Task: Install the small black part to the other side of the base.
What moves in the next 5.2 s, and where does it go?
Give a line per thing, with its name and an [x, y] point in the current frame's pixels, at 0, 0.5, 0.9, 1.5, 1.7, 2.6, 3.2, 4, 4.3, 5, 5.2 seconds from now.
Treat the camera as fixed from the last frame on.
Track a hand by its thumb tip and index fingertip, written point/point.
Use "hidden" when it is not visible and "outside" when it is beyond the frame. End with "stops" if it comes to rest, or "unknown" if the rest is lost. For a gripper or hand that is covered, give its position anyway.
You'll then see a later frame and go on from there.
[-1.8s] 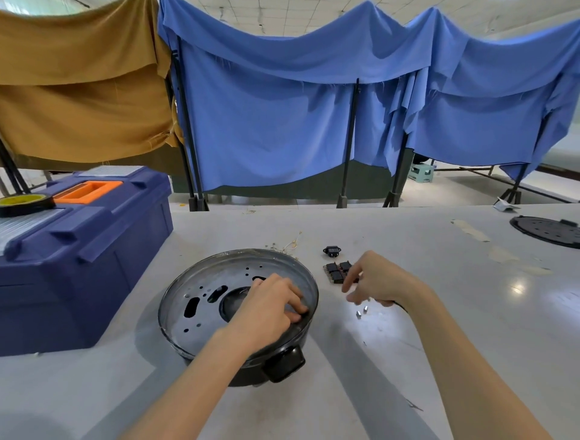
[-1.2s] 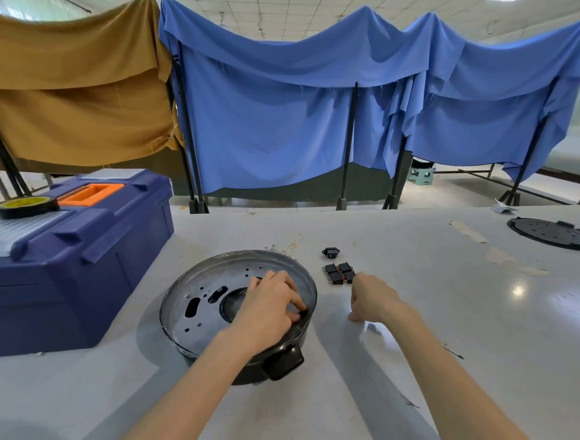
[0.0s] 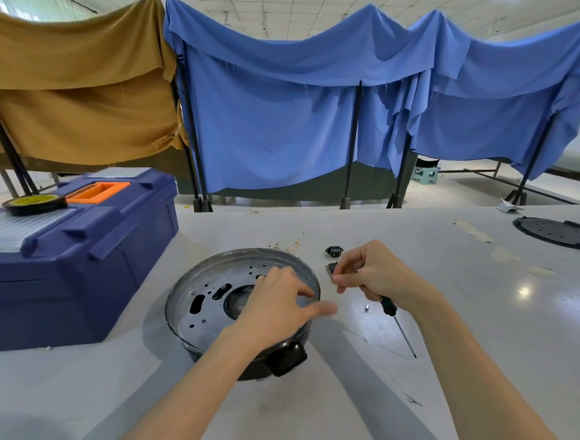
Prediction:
round black cooker base with metal plate: [241, 310] [242, 312] [243, 312] [259, 281] [267, 267] [276, 275] [279, 276] [280, 275] [281, 276] [250, 271] [255, 279]
green-handled screwdriver: [391, 312] [388, 319] [388, 322] [393, 312] [385, 305] [352, 277] [346, 280] [351, 279] [378, 302] [399, 271] [408, 281]
small metal nut: [333, 277] [327, 283] [328, 287] [334, 270] [331, 254] [314, 206] [302, 213] hidden hidden hidden hidden
left hand: [342, 304]/[318, 298] [306, 386]/[304, 312] [293, 352]/[302, 320] [297, 277]/[301, 239] [271, 254]/[275, 236] [248, 255]/[270, 232] [230, 256]/[267, 229] [239, 255]/[274, 229] [244, 255]/[276, 230] [253, 275]/[278, 251] [268, 297]/[287, 272]
right hand: [334, 280]/[338, 284] [329, 285]/[334, 289] [330, 289]/[335, 292] [337, 271]/[339, 277] [334, 254]/[337, 263] [320, 206]/[315, 223] [308, 210]/[303, 229] [305, 202]/[303, 226] [303, 206]/[327, 220] [315, 253]/[327, 213] [321, 274]/[335, 233]

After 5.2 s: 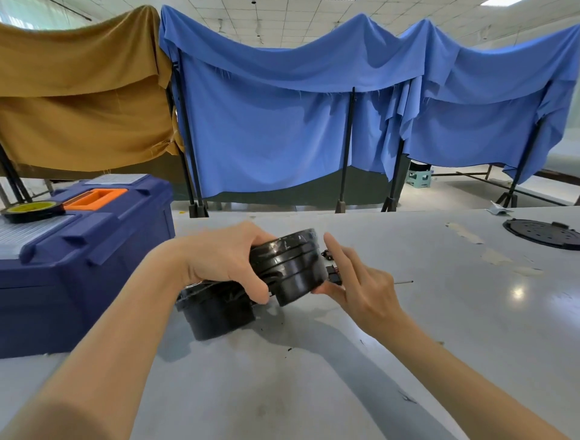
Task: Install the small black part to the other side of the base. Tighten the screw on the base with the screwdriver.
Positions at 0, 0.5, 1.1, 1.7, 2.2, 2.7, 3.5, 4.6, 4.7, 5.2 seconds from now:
round black cooker base with metal plate: [251, 283] [254, 315] [259, 326] [263, 327] stops
green-handled screwdriver: [400, 282] [398, 307] [390, 317] [391, 309] [394, 317] [374, 271] [353, 286] [341, 288] [337, 288] [332, 283]
left hand: [264, 300]/[282, 275] [294, 362]/[312, 322] [313, 328]/[325, 317] [322, 335]/[329, 307] [322, 340]/[329, 316] [322, 339]/[323, 327] stops
right hand: [316, 277]/[329, 237] [316, 321]/[321, 281] [322, 338]/[316, 306] [332, 336]/[336, 323] [337, 337]/[333, 326] [407, 182]/[383, 231] [369, 207]/[361, 252] [335, 265]/[312, 246] [327, 271]/[309, 227] [316, 265]/[314, 232]

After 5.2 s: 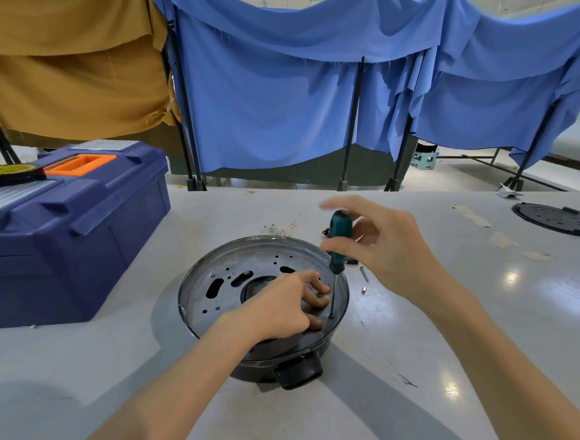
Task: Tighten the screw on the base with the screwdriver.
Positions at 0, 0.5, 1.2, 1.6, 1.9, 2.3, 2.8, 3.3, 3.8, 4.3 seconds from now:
round black cooker base with metal plate: [264, 306] [263, 305] [263, 305] [267, 307] [272, 320] stops
green-handled screwdriver: [337, 261] [344, 264] [347, 265] [355, 263] [360, 256] [357, 257] [360, 247] [350, 259] stops
left hand: [319, 320]/[324, 304] [321, 320]/[324, 304] [322, 321]/[328, 302] [328, 318]/[330, 301] [334, 310]/[330, 306] [353, 317]/[337, 292] [374, 253]/[375, 251] [357, 272]/[358, 269] [363, 262]/[365, 268] [358, 264]/[361, 266]
right hand: [320, 241]/[320, 205] [327, 231]/[334, 222] [332, 245]/[329, 213] [342, 234]/[335, 217] [337, 222]/[350, 221] [328, 215]/[364, 230] [354, 183]/[359, 230] [363, 163]/[343, 221] [348, 178]/[356, 220] [343, 180]/[352, 217]

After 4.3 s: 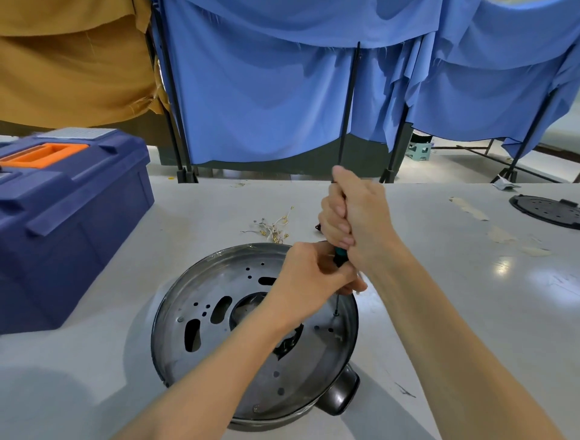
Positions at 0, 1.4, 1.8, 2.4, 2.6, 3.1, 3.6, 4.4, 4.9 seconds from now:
green-handled screwdriver: [341, 258] [341, 251] [345, 266] [340, 260] [338, 303] [338, 260] [343, 259] [342, 254] [337, 261]
left hand: [352, 265]/[356, 267] [354, 261]/[359, 265] [356, 273]/[365, 267] [358, 268]/[356, 267] [353, 274]/[368, 276] [355, 266]/[353, 266] [359, 270]/[370, 272] [363, 267]/[366, 274] [356, 271]/[358, 286]
right hand: [337, 173]/[347, 214] [324, 170]/[334, 221] [376, 175]/[341, 224] [335, 176]/[340, 220] [367, 179]/[330, 228] [328, 169]/[342, 220] [356, 171]/[337, 223] [306, 186]/[340, 229] [323, 176]/[320, 226]

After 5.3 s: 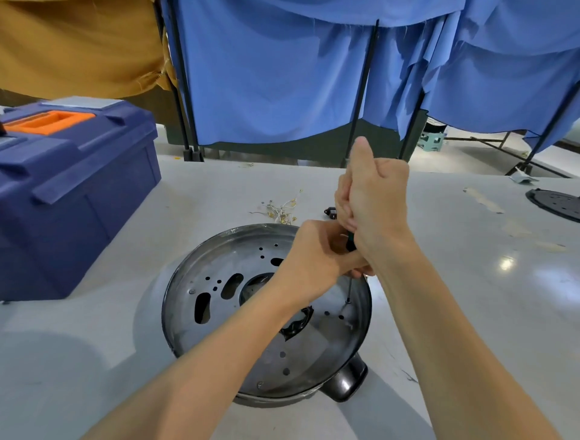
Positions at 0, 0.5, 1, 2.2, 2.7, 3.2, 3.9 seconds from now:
green-handled screwdriver: [351, 245] [356, 244] [355, 242] [371, 246] [358, 254] stops
left hand: [367, 254]/[370, 257] [378, 252]/[379, 260] [374, 252]/[377, 260] [379, 260]/[388, 260] [377, 269]/[379, 267] [383, 267]/[388, 265] [344, 307]/[345, 300]
right hand: [359, 143]/[349, 202] [340, 154]/[367, 204] [331, 153]/[368, 201] [357, 147]/[374, 211] [358, 161]/[363, 213] [325, 165]/[369, 215] [355, 168]/[371, 212]

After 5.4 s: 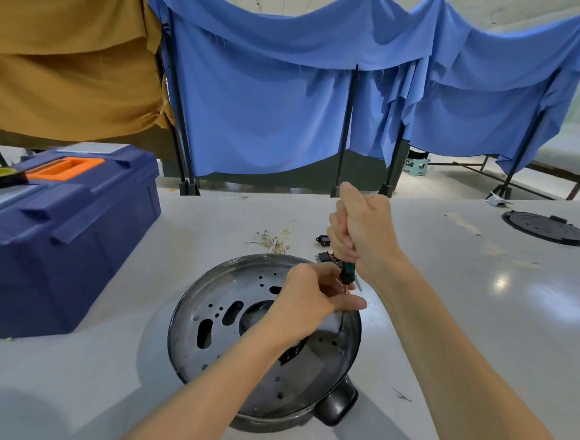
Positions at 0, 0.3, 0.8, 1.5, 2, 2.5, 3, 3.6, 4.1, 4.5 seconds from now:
round black cooker base with metal plate: [265, 339] [265, 339] [265, 339] [265, 339] [265, 339] [267, 328] [269, 336] [265, 340] stops
green-handled screwdriver: [347, 274] [342, 318] [338, 275] [343, 276] [361, 288] [377, 298] [391, 307] [417, 246] [376, 274] [372, 275]
left hand: [365, 301]/[356, 290] [334, 295]/[341, 309] [354, 275]/[353, 293] [359, 280]/[361, 288] [360, 303]/[368, 305] [274, 252]/[272, 227] [246, 251]/[244, 252] [356, 338]/[345, 312] [355, 341]/[343, 319] [354, 342]/[343, 321]
right hand: [339, 189]/[355, 229] [369, 190]/[331, 238] [316, 198]/[334, 237] [319, 200]/[346, 241] [387, 198]/[347, 241] [328, 261]/[344, 264] [340, 283]/[350, 281] [438, 151]/[428, 198] [389, 195]/[391, 232] [388, 192]/[386, 233]

